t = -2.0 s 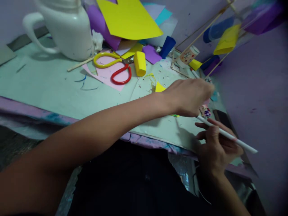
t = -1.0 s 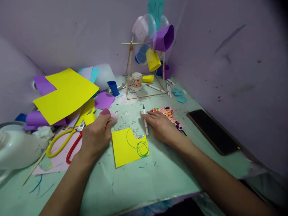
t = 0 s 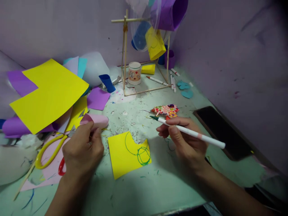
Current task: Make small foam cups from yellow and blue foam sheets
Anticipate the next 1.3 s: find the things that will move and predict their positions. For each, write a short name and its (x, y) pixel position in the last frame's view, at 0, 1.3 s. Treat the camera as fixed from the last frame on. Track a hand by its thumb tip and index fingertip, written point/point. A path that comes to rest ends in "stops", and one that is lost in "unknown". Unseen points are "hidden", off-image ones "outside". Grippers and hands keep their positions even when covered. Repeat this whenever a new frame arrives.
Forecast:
white marker with green tip: (188, 132) (167, 151)
pink foam cup: (95, 121) (78, 128)
left hand: (102, 130)/(102, 124) (85, 136)/(81, 141)
right hand: (167, 128)/(166, 124) (146, 152)/(151, 144)

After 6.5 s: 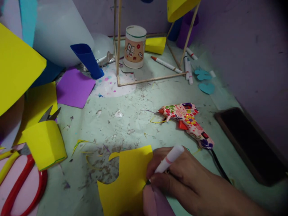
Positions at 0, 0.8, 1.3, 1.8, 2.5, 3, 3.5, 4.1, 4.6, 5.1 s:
white marker with green tip: (166, 164) (210, 195) outside outside outside outside outside outside outside outside
right hand: (151, 175)/(150, 184) (186, 194)/(176, 196) outside outside outside outside outside outside outside outside

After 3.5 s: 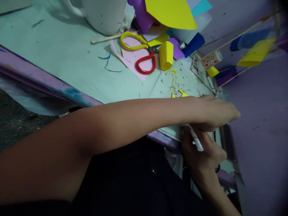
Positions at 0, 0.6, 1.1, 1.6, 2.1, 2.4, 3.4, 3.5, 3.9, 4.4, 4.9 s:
white marker with green tip: (194, 137) (196, 139) (203, 147) (211, 149) (211, 146) (214, 146) (226, 146) (229, 145) (240, 129) (247, 92) (223, 111)
pink foam cup: hidden hidden hidden (214, 117) (202, 113) (200, 112) (215, 102) (215, 88) (198, 71) (192, 57) (184, 78)
small notched yellow foam sheet: (183, 94) (183, 94) (183, 94) (183, 94) (183, 94) (183, 94) (192, 112) (192, 103) stops
left hand: (208, 122)/(225, 123) (206, 121)/(216, 125) unknown
right hand: (187, 129)/(188, 123) (189, 129)/(189, 123) (192, 139)/(194, 129) (201, 141)/(201, 132) (209, 142)/(207, 133) (213, 141)/(209, 133) (226, 140)/(222, 131) (229, 141)/(225, 131) (233, 125)/(241, 115) (251, 86)/(239, 83) (222, 107)/(214, 108)

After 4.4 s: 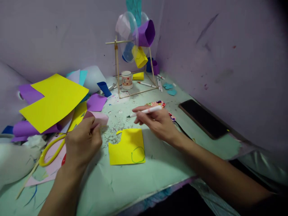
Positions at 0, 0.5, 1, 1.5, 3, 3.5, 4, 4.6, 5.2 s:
white marker with green tip: (145, 112) (148, 134) (145, 138) (152, 132) (125, 111) stops
pink foam cup: (98, 119) (116, 121) (117, 121) (115, 121) (94, 118) stops
floral hot glue gun: (161, 107) (161, 107) (161, 107) (161, 107) (158, 109) (157, 109) (169, 103) (163, 130) (164, 124)
thin yellow foam scrap: hidden hidden hidden hidden hidden hidden (150, 108) (143, 140) (144, 130)
left hand: (101, 126)/(101, 124) (128, 134)/(120, 127) (128, 135)/(121, 127) (125, 133)/(119, 129) (121, 142)/(121, 133) (122, 144)/(123, 136) (123, 147)/(123, 139) (122, 147)/(124, 141) (99, 130)/(97, 123)
right hand: (137, 114)/(132, 114) (144, 136)/(140, 142) (143, 143)/(136, 145) (150, 135)/(144, 137) (162, 117)/(167, 112) (158, 115)/(165, 118) (169, 111)/(165, 118) (166, 136)/(166, 145) (163, 133)/(169, 141)

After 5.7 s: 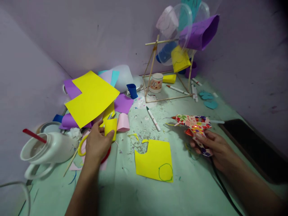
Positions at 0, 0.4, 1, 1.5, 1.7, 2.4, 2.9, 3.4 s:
floral hot glue gun: (194, 127) (200, 125) (200, 125) (200, 125) (199, 125) (200, 131) (207, 188) (197, 179)
yellow foam cup: (111, 128) (124, 130) (131, 137) (131, 134) (129, 134) (145, 117) stops
thin yellow foam scrap: (170, 125) (177, 121) (177, 122) (176, 122) (176, 122) (170, 150) (164, 171) hidden
left hand: (113, 129)/(102, 121) (127, 135)/(123, 126) (138, 139)/(133, 131) (138, 134)/(133, 130) (132, 134)/(131, 133) (141, 138)/(133, 125) (154, 160)/(159, 149) (153, 160)/(160, 151)
right hand: (192, 134)/(190, 135) (197, 131)/(193, 132) (197, 130)/(196, 134) (198, 131)/(196, 134) (198, 131)/(197, 135) (200, 142)/(193, 140) (215, 210)/(196, 181) (198, 197)/(183, 178)

